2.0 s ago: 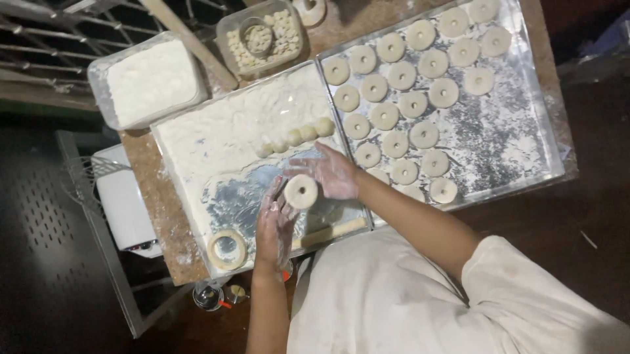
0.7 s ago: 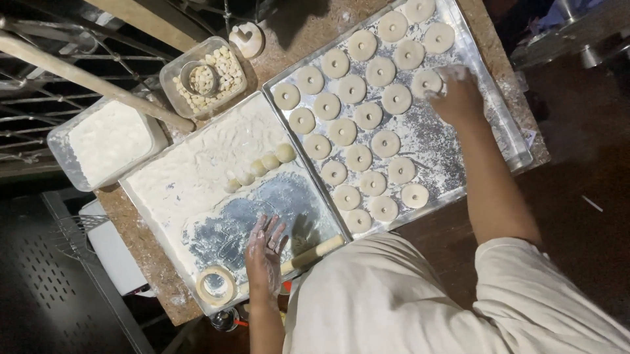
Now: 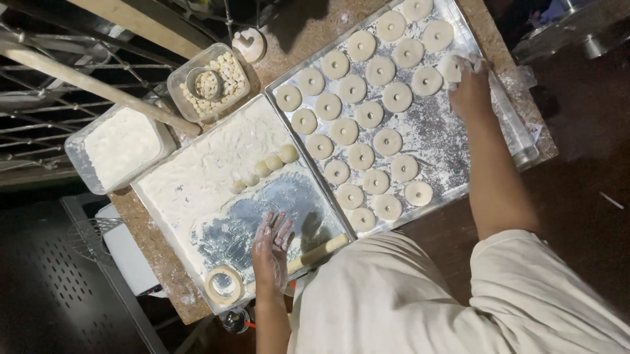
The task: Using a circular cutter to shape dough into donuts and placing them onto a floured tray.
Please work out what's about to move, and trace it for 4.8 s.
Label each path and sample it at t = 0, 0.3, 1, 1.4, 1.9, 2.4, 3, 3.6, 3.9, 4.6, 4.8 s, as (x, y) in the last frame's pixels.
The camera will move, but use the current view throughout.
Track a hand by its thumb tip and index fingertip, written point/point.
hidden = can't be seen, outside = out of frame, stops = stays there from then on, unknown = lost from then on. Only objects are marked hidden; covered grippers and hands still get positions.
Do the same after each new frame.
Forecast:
small dough piece: (237, 186) (237, 186) (237, 186) (237, 186) (189, 196) (195, 197) hidden hidden hidden hidden hidden
small dough piece: (251, 179) (251, 179) (251, 179) (251, 179) (234, 167) (210, 178) (220, 212) (224, 218) stops
small dough piece: (262, 169) (262, 169) (262, 169) (262, 169) (262, 169) (262, 169) (262, 169) (247, 167) (223, 163) (226, 181) (226, 180)
left hand: (267, 229)/(271, 212) (271, 231)/(274, 215) (239, 225)/(241, 213) (236, 195)/(222, 181) (189, 207)/(182, 193) (184, 201)/(182, 188) (188, 231)/(190, 218) (216, 234)/(213, 212) (212, 243)/(210, 219) (206, 254)/(202, 232) (206, 262)/(199, 240)
right hand: (453, 86)/(457, 57) (449, 83)/(450, 54) (388, 128)/(386, 108) (252, 192)/(242, 179) (224, 187)/(231, 164) (196, 189)/(199, 173) (205, 231)/(210, 220) (241, 184)/(246, 171) (213, 184)/(210, 160) (217, 196)/(213, 178) (214, 197)/(215, 182)

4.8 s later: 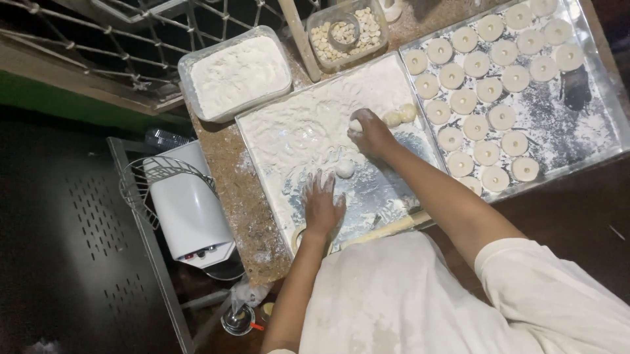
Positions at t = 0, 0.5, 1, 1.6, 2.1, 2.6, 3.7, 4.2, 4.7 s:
small dough piece: (345, 168) (345, 168) (345, 168) (355, 175) (364, 180) (363, 176) stops
small dough piece: (355, 126) (351, 127) (359, 117) (391, 154) (390, 174) (391, 163) stops
left hand: (342, 198)/(332, 176) (344, 209)/(327, 189) (352, 218)/(331, 202) (365, 184)/(361, 162) (371, 191)/(368, 174) (362, 192)/(357, 165) (373, 186)/(369, 167) (338, 197)/(332, 178) (341, 204)/(321, 177)
right hand: (350, 136)/(351, 122) (354, 144)/(349, 122) (360, 125)/(355, 108) (403, 172)/(393, 146) (395, 180)/(386, 163) (399, 174)/(389, 157) (400, 177)/(392, 161) (403, 175)/(390, 157) (419, 178)/(417, 145)

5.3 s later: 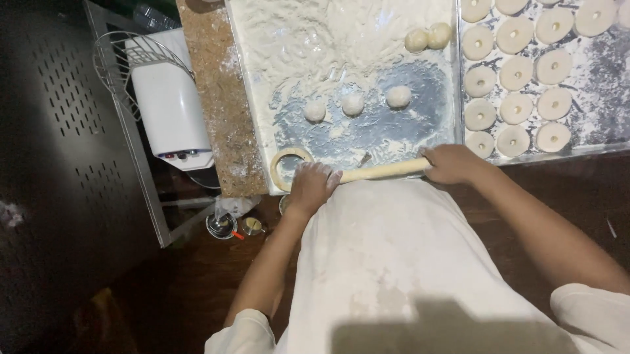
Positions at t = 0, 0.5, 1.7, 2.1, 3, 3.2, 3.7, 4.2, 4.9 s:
small dough piece: (399, 96) (399, 96) (399, 96) (399, 96) (399, 96) (399, 96) (399, 96) (399, 96) (399, 112)
wooden rolling pin: (379, 171) (361, 109) (366, 58) (372, 85) (379, 58) (375, 100) (376, 122) (371, 152) (371, 152)
left hand: (341, 175)/(329, 178) (311, 104)/(305, 113) (345, 47)/(313, 12) (357, 80)/(325, 45) (358, 51)/(328, 11) (360, 118)/(332, 86) (336, 128)/(312, 100) (316, 113)/(310, 106) (354, 127)/(361, 109)
right hand: (424, 173)/(427, 160) (403, 86)/(416, 95) (382, 34)/outside (383, 78)/(406, 37) (395, 42)/(421, 7) (387, 124)/(408, 88) (381, 130)/(389, 102) (361, 109)/(362, 97) (405, 111)/(408, 100)

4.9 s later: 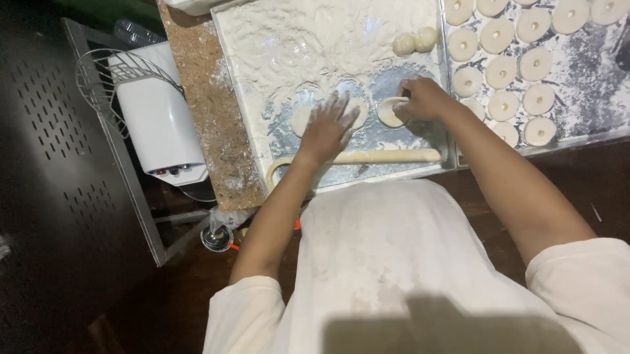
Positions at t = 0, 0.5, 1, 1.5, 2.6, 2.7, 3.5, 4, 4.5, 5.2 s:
small dough piece: (303, 119) (303, 119) (303, 119) (303, 119) (303, 119) (303, 119) (290, 125) (285, 107) (286, 96) (294, 103)
small dough piece: (392, 111) (394, 104) (400, 90) stops
wooden rolling pin: (374, 156) (374, 156) (368, 132) (362, 67) (385, 93) (381, 116) (375, 162) stops
circular ring cutter: (285, 176) (285, 176) (285, 176) (285, 176) (285, 176) (285, 176) (289, 125) (286, 109) (287, 99) (294, 107)
left hand: (350, 129)/(356, 110) (354, 137)/(353, 118) (332, 153)/(329, 137) (345, 101)/(316, 68) (356, 140)/(328, 97) (348, 172)/(322, 134) (322, 135)/(283, 110) (322, 129)/(280, 106) (323, 118)/(279, 99) (323, 122)/(281, 101)
right hand: (399, 109)/(400, 99) (403, 108)/(406, 94) (401, 144)/(398, 126) (370, 94)/(390, 50) (384, 132)/(398, 85) (398, 157)/(411, 118) (414, 161)/(414, 151) (413, 162)/(417, 150) (415, 153)/(421, 140) (411, 162)/(416, 145)

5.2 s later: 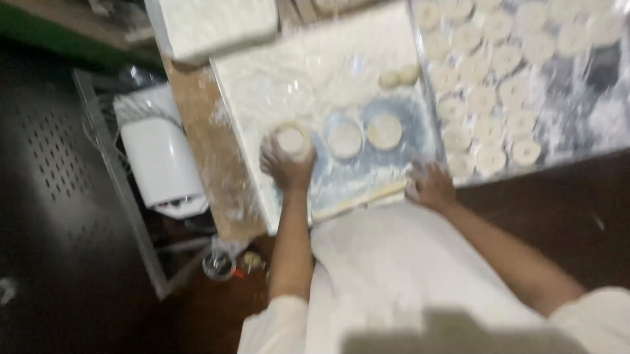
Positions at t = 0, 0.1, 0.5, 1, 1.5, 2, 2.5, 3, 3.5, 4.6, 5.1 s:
small dough piece: (290, 141) (289, 164) (279, 134) (274, 145) (276, 158) (274, 167) (291, 160) (296, 162) (280, 144) stops
small dough piece: (345, 140) (345, 140) (345, 140) (345, 140) (345, 140) (345, 140) (345, 140) (345, 140) (355, 132) (349, 142) (356, 148)
circular ring cutter: (290, 143) (292, 164) (279, 137) (275, 149) (277, 162) (277, 171) (292, 163) (290, 160) (353, 129) (350, 140) (354, 140)
left hand: (319, 156)/(278, 140) (316, 165)/(274, 152) (312, 155)/(273, 143) (312, 156)/(271, 147) (313, 162)/(270, 152) (312, 165)/(271, 153) (315, 159)/(275, 145) (314, 158)/(276, 141) (364, 152)/(344, 123) (356, 160)/(338, 125) (360, 165)/(343, 129)

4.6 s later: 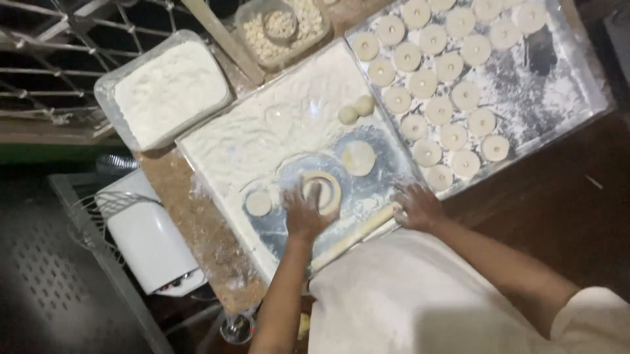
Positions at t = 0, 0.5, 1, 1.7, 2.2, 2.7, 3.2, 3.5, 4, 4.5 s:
small dough piece: (319, 194) (328, 194) (324, 184) (310, 179) (293, 178) (301, 189) stops
small dough piece: (358, 157) (358, 157) (358, 157) (358, 157) (358, 157) (365, 155) (370, 158) (339, 163) (340, 177) (362, 177)
circular ring cutter: (319, 193) (325, 192) (319, 186) (305, 180) (295, 179) (363, 155) (370, 154) (342, 164) (344, 177) (366, 177)
left hand: (333, 204)/(307, 176) (339, 206)/(313, 178) (338, 192)/(309, 172) (332, 196)/(303, 176) (322, 190)/(286, 178) (381, 175)/(359, 147) (374, 187)/(369, 154) (373, 182)/(354, 152) (374, 175)/(362, 154) (377, 185)/(371, 151)
right hand: (393, 212)/(396, 199) (397, 213)/(398, 198) (395, 208)/(396, 190) (389, 213)/(391, 196) (396, 216)/(399, 198) (394, 209)/(397, 195) (394, 209)/(395, 195) (390, 209)/(396, 192) (397, 206)/(406, 194) (388, 221)/(396, 213)

